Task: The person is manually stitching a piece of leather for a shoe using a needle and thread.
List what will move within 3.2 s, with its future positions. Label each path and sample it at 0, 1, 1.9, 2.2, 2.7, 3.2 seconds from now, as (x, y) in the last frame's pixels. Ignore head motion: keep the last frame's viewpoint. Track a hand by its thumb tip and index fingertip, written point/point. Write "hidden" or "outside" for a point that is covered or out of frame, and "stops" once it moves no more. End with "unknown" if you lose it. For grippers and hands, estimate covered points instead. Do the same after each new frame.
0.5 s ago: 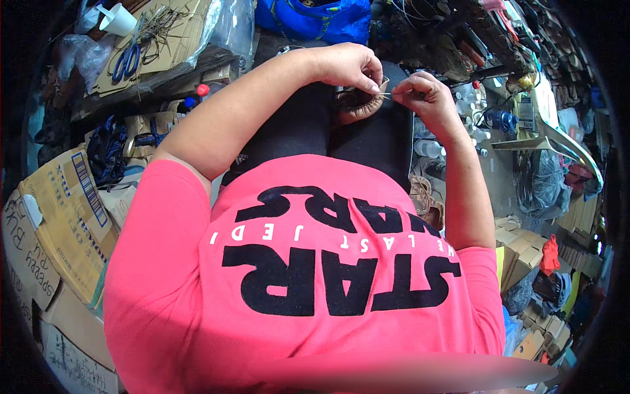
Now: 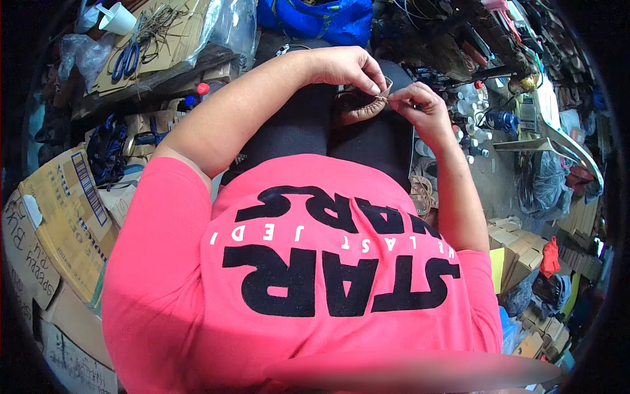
needle with tan thread: (385, 97) (380, 102) (358, 85) (359, 81) (340, 78) (377, 97)
left hand: (379, 96)/(382, 94) (374, 102)/(385, 96) (311, 14)/(300, 37) (266, 38)/(275, 22) (357, 130)/(357, 111) (375, 94)/(379, 86)
right hand: (394, 105)/(391, 98) (395, 108)/(385, 101) (457, 101)/(445, 129) (443, 132)/(444, 118) (380, 99)/(389, 104) (381, 106)/(385, 116)

